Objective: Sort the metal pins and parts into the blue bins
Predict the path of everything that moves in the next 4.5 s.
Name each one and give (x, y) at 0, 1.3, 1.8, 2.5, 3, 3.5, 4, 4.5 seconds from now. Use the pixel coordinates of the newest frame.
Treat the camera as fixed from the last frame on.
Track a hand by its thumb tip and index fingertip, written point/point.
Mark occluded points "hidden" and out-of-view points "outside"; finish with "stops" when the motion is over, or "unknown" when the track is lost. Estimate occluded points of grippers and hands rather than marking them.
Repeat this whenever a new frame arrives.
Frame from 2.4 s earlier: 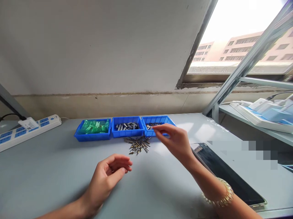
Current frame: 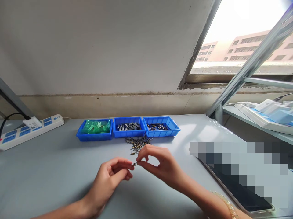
left hand: (131, 170)/(133, 165) (129, 172)/(134, 168) (128, 171)/(133, 169) (132, 165)/(133, 169) (134, 168)/(133, 168) (145, 183)/(144, 176) (137, 176)/(137, 164) (131, 180)/(138, 164)
right hand: (138, 161)/(137, 165) (152, 148)/(151, 153) (152, 148)/(150, 152) (133, 160)/(135, 167) (137, 162)/(136, 167) (131, 176)/(127, 181) (139, 164)/(138, 167) (135, 164)/(135, 166)

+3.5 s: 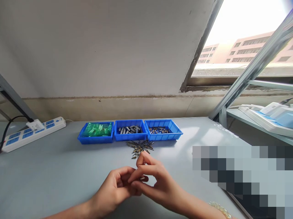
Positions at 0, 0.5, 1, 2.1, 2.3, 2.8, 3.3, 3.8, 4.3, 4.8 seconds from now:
metal pin: hidden hidden hidden hidden hidden (135, 168) (136, 168) (137, 168) (143, 167) hidden
left hand: (147, 189)/(147, 182) (139, 182)/(139, 169) (133, 186)/(140, 169) (130, 185)/(137, 173) (131, 185)/(137, 174) (133, 172)/(133, 167) (141, 178)/(141, 184) (134, 177)/(137, 171) (133, 181)/(139, 172) (131, 179)/(138, 172)
right hand: (133, 182)/(129, 187) (141, 169)/(140, 173) (137, 169)/(137, 171) (155, 148)/(153, 153) (155, 149)/(154, 154) (147, 172)/(145, 175) (135, 176)/(129, 180) (141, 165)/(141, 169) (134, 177)/(139, 174) (162, 132)/(157, 128)

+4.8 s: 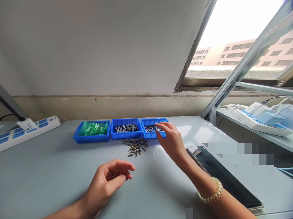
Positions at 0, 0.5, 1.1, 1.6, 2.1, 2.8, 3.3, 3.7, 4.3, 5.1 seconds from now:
metal pin: hidden hidden (132, 162) (131, 163) (131, 165) (151, 126) hidden hidden hidden hidden
metal pin: hidden hidden hidden hidden hidden hidden hidden (134, 159) (129, 162) (132, 165)
left hand: (127, 175)/(134, 169) (127, 175)/(133, 170) (126, 168)/(129, 161) (140, 189)/(143, 186) (126, 171)/(129, 163) (126, 175)/(133, 170) (127, 177)/(132, 172) (128, 169)/(130, 161) (129, 167)/(128, 168) (133, 171)/(132, 169)
right hand: (158, 130)/(153, 126) (148, 146)/(145, 150) (141, 163)/(140, 166) (130, 174)/(132, 183) (136, 163)/(136, 167) (157, 129)/(152, 127) (148, 145)/(147, 148) (133, 159)/(136, 163) (130, 165)/(130, 163) (136, 164)/(135, 168)

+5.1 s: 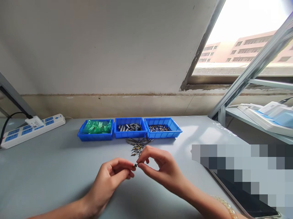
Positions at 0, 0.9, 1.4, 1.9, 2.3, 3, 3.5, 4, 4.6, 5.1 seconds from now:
metal pin: hidden hidden hidden (134, 167) (134, 166) (135, 162) (141, 157) hidden hidden hidden
left hand: (136, 171)/(136, 169) (132, 174)/(137, 172) (131, 174)/(136, 173) (135, 171)/(133, 168) (136, 169)/(134, 171) (134, 170)/(133, 164) (129, 174)/(135, 164) (131, 175)/(135, 167) (130, 175)/(136, 171) (131, 172)/(134, 163)
right hand: (139, 164)/(138, 168) (163, 128)/(158, 123) (150, 147)/(147, 150) (134, 170)/(138, 168) (135, 164)/(138, 165) (139, 160)/(138, 164) (136, 162)/(138, 163) (156, 136)/(150, 135) (153, 145)/(151, 153) (146, 160)/(147, 160)

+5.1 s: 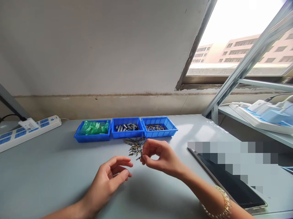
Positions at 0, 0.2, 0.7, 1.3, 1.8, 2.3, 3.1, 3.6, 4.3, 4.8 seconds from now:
metal pin: (139, 158) (135, 163) (137, 164) (139, 164) hidden hidden hidden hidden hidden hidden
left hand: (129, 171)/(131, 163) (131, 168)/(131, 167) (140, 188)/(142, 179) (128, 176)/(136, 167) (129, 177)/(137, 171) (128, 175)/(135, 172) (134, 171)/(137, 171) (147, 183)/(147, 192) (129, 177)/(137, 169) (128, 177)/(135, 171)
right hand: (143, 159)/(144, 159) (140, 165)/(141, 164) (132, 176)/(134, 183) (132, 173)/(135, 168) (158, 127)/(155, 123) (150, 145)/(148, 153) (139, 167)/(140, 171) (133, 179)/(128, 185) (131, 170)/(134, 169) (154, 130)/(150, 126)

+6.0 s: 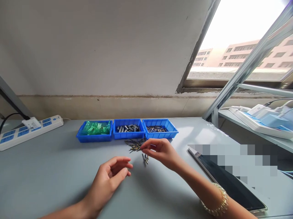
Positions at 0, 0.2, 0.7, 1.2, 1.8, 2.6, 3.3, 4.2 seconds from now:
metal pin: (139, 149) (132, 166) (136, 166) (140, 165) hidden hidden hidden hidden
metal pin: hidden hidden hidden hidden (148, 157) (136, 164) (134, 165) hidden
left hand: (128, 169)/(132, 163) (131, 168)/(133, 167) (143, 182)/(141, 186) (130, 172)/(136, 168) (128, 172)/(135, 168) (131, 169)/(135, 162) (130, 169)/(132, 167) (131, 174)/(135, 168)
right hand: (142, 150)/(140, 151) (137, 165)/(132, 167) (130, 179)/(127, 181) (132, 172)/(134, 170) (152, 146)/(146, 146) (140, 163)/(139, 168) (140, 161)/(140, 165) (149, 142)/(146, 142)

